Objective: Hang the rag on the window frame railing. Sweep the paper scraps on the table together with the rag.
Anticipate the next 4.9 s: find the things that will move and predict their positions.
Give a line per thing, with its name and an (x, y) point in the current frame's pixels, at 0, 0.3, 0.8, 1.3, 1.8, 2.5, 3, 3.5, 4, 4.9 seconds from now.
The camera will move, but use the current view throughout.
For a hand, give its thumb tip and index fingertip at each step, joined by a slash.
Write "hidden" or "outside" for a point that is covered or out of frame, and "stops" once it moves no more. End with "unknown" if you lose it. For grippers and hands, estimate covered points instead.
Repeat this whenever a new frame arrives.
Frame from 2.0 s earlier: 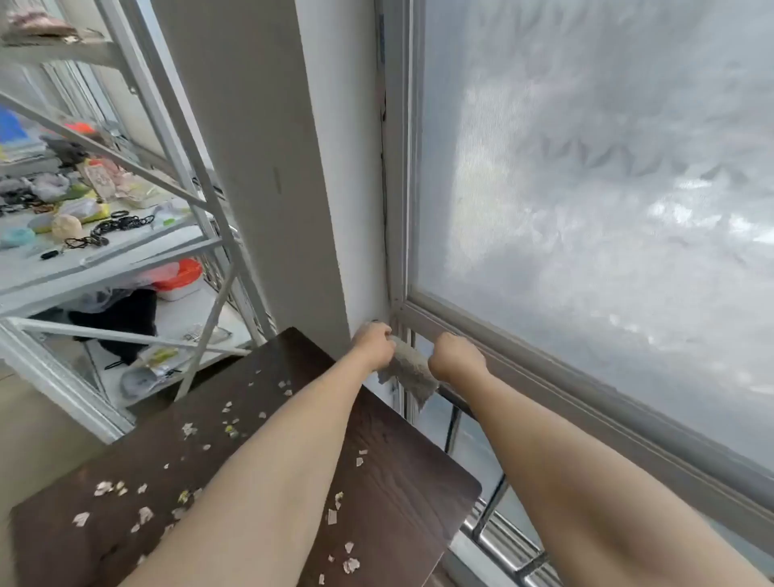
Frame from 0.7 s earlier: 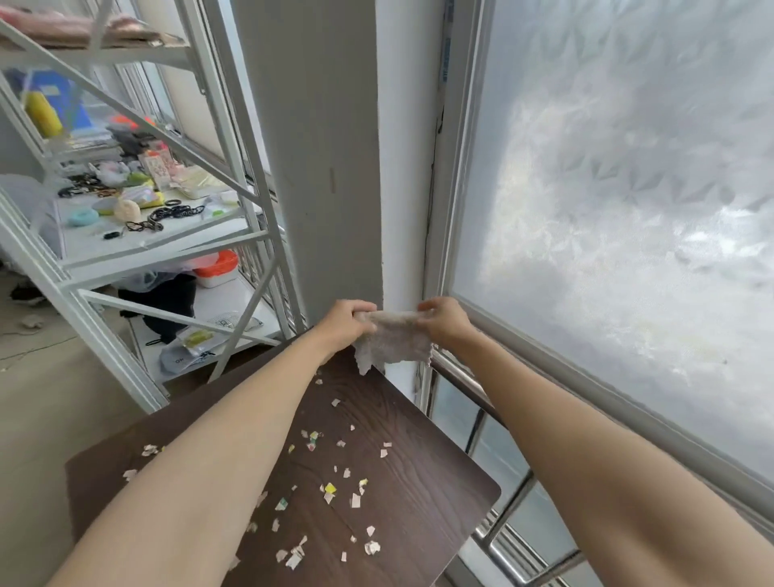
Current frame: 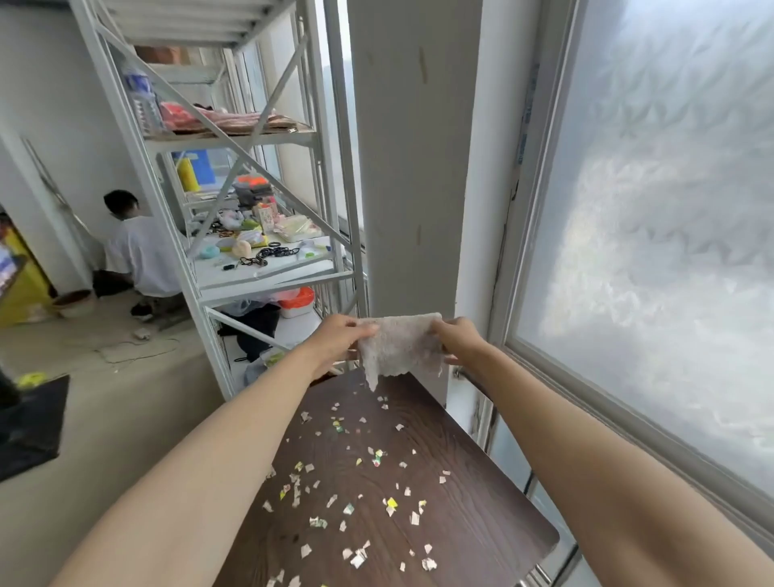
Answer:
small grey-pink rag: (400, 346) (383, 349) (374, 346) (384, 333) (371, 339) (367, 353) (352, 383) (398, 366) (379, 389) (350, 378)
torn paper scraps: (353, 490) (353, 490) (353, 490) (353, 490) (353, 490) (353, 490) (353, 490) (353, 490) (337, 475) (329, 472)
left hand: (380, 328)/(374, 340) (351, 321)/(358, 336) (357, 363)/(352, 349) (363, 352)/(365, 327) (367, 327)/(376, 334) (361, 354)/(363, 324) (350, 388)/(346, 362) (292, 411)/(289, 400) (278, 420)/(282, 405) (280, 417)/(282, 402)
right hand: (433, 326)/(431, 337) (393, 336)/(398, 342) (393, 339)/(393, 342) (404, 323)/(394, 320) (377, 336)/(370, 335) (369, 345)/(372, 354) (350, 378)/(353, 384) (400, 366)/(403, 370) (391, 397)/(387, 393) (361, 384)/(358, 380)

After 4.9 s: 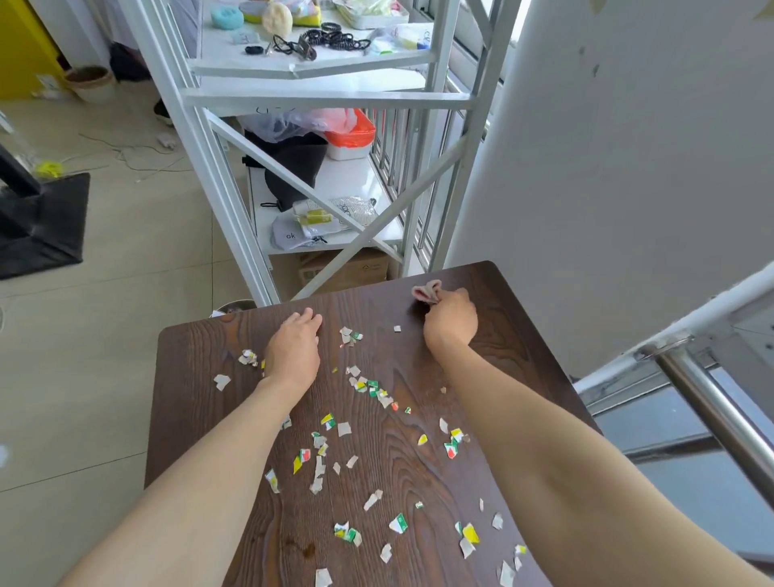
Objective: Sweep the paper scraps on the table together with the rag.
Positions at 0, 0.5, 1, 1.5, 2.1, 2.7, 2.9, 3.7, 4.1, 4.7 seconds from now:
small grey-pink rag: (427, 293) (337, 374) (326, 358) (332, 323) (276, 350) (227, 409) (234, 471) (206, 550) (332, 379) (340, 450)
torn paper scraps: (375, 442) (351, 461) (336, 463) (328, 459) (314, 483) (330, 497) (352, 508) (349, 486) (325, 515) (335, 520)
left hand: (309, 331)/(316, 307) (305, 335)/(314, 308) (291, 341)/(314, 306) (184, 381)/(192, 351) (172, 416)/(175, 386) (172, 414)/(172, 380) (169, 417)/(171, 382) (153, 433)/(174, 394) (210, 421)/(218, 391) (283, 398)/(293, 367)
right hand: (443, 308)/(438, 299) (359, 374)/(358, 382) (352, 362)/(334, 356) (338, 333)/(330, 328) (296, 359)/(287, 361) (248, 398)/(232, 402) (254, 451)/(238, 457) (211, 526)/(208, 534) (348, 378)/(349, 390) (361, 442)/(356, 455)

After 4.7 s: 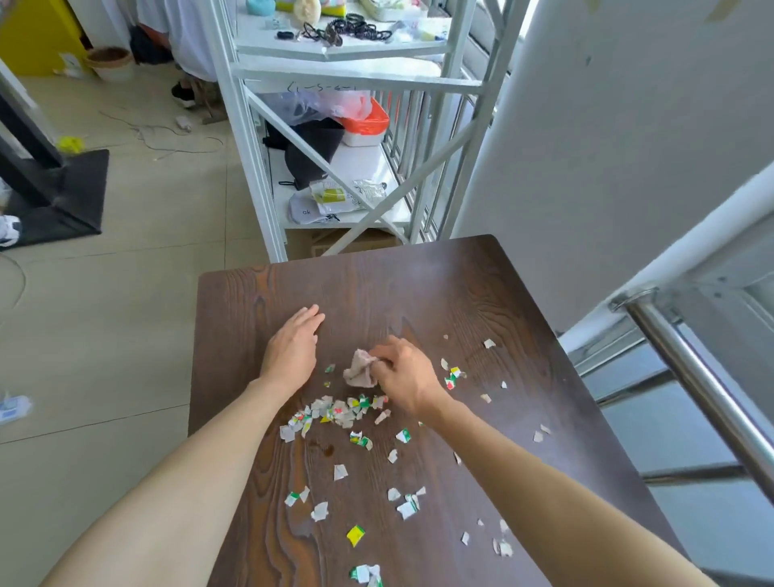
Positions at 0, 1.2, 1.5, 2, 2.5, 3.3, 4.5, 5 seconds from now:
small grey-pink rag: (360, 369) (486, 361) (436, 389) (500, 377) (419, 421) (484, 437) (555, 465) (447, 451)
torn paper scraps: (354, 424) (372, 430) (364, 431) (367, 433) (366, 434) (400, 455) (410, 471) (369, 442)
left hand: (310, 332)/(318, 309) (328, 332)/(328, 311) (328, 332)/(329, 310) (328, 336)/(330, 313) (328, 336)/(329, 313) (451, 385)/(454, 359) (442, 378)/(445, 360) (280, 378)/(285, 364)
right hand: (379, 363)/(373, 376) (501, 376)/(488, 367) (451, 404)/(440, 394) (517, 386)/(501, 378) (438, 424)/(422, 428) (496, 453)/(486, 437) (577, 484)/(554, 475) (460, 472)/(448, 449)

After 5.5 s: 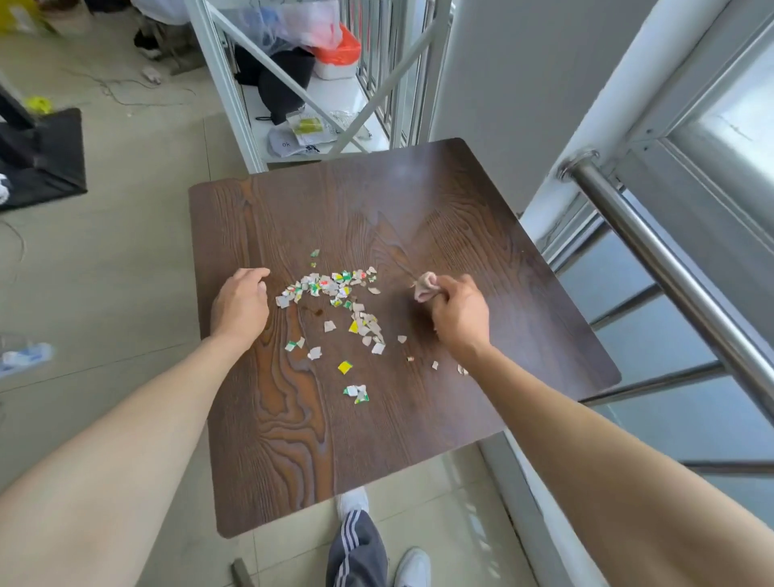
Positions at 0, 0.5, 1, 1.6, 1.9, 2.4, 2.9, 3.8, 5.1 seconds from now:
small grey-pink rag: (426, 287) (395, 322) (456, 305) (392, 327) (378, 369) (319, 306) (299, 330) (360, 266) (238, 255)
torn paper scraps: (341, 305) (342, 310) (338, 317) (331, 322) (326, 320) (302, 299) (287, 297) (288, 289) (236, 305)
left hand: (257, 283)/(263, 274) (263, 349)/(257, 325) (267, 372)/(258, 347) (263, 378)/(255, 347) (256, 385)/(248, 355) (261, 387)/(251, 357) (261, 389)/(252, 357) (272, 366)/(241, 333) (276, 365)/(242, 334)
right hand: (440, 292)/(426, 293) (408, 336)/(391, 328) (473, 321)/(452, 311) (409, 340)/(393, 330) (377, 384)/(385, 375) (319, 317)/(324, 310) (304, 340)/(311, 331) (359, 286)/(363, 275) (257, 258)/(244, 254)

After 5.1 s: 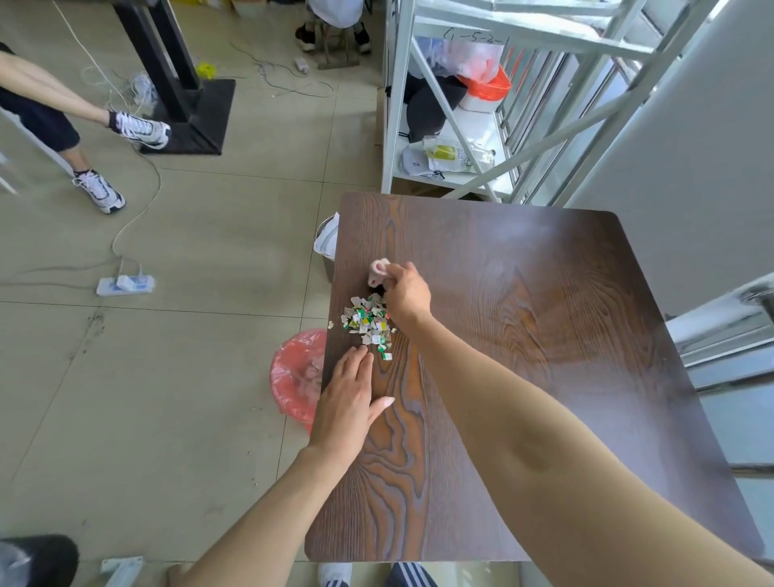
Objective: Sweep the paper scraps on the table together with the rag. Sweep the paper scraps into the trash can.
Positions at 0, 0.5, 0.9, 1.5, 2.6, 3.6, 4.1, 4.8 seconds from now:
small grey-pink rag: (379, 272) (435, 293) (362, 291) (383, 309) (316, 294) (311, 277) (280, 309) (311, 296)
torn paper scraps: (369, 322) (372, 320) (357, 320) (360, 315) (302, 382) stops
left hand: (392, 395)/(366, 352) (387, 392)/(368, 345) (376, 397)/(361, 352) (369, 406)/(354, 363) (343, 387)/(358, 364) (372, 394)/(356, 350) (365, 438)/(317, 363) (375, 402)/(357, 362)
right hand: (396, 281)/(383, 272) (445, 307)/(444, 299) (381, 304)/(368, 287) (384, 331)/(384, 314) (332, 311)/(320, 301) (326, 285)/(317, 283) (305, 312)/(296, 293) (315, 280)/(319, 287)

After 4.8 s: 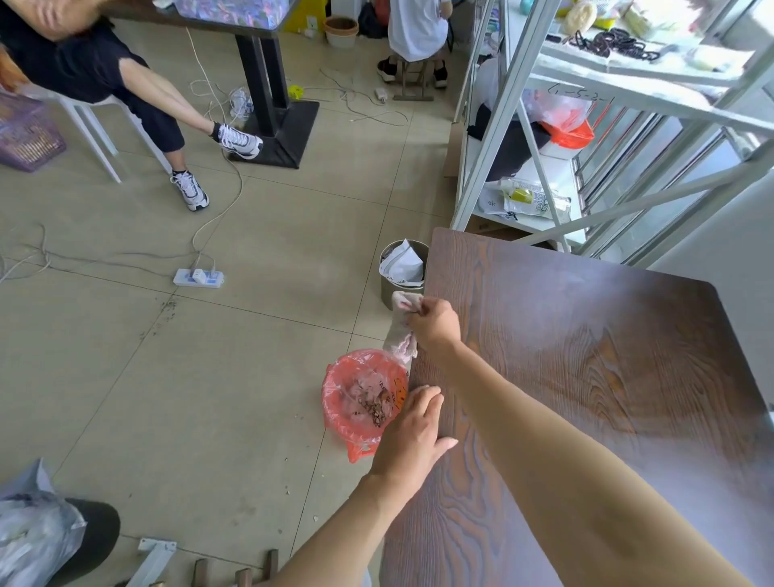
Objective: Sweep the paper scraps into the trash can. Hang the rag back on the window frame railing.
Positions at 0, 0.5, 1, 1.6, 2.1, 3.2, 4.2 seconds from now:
small grey-pink rag: (403, 327) (427, 333) (477, 335) (702, 424) outside outside outside
left hand: (461, 445)/(444, 400) (420, 383)/(419, 371) (463, 319)/(474, 342) (687, 354)/(697, 356) outside outside outside
right hand: (410, 312)/(411, 319) (447, 338)/(438, 328) (486, 338)/(477, 336) (754, 402)/(733, 407) outside outside outside

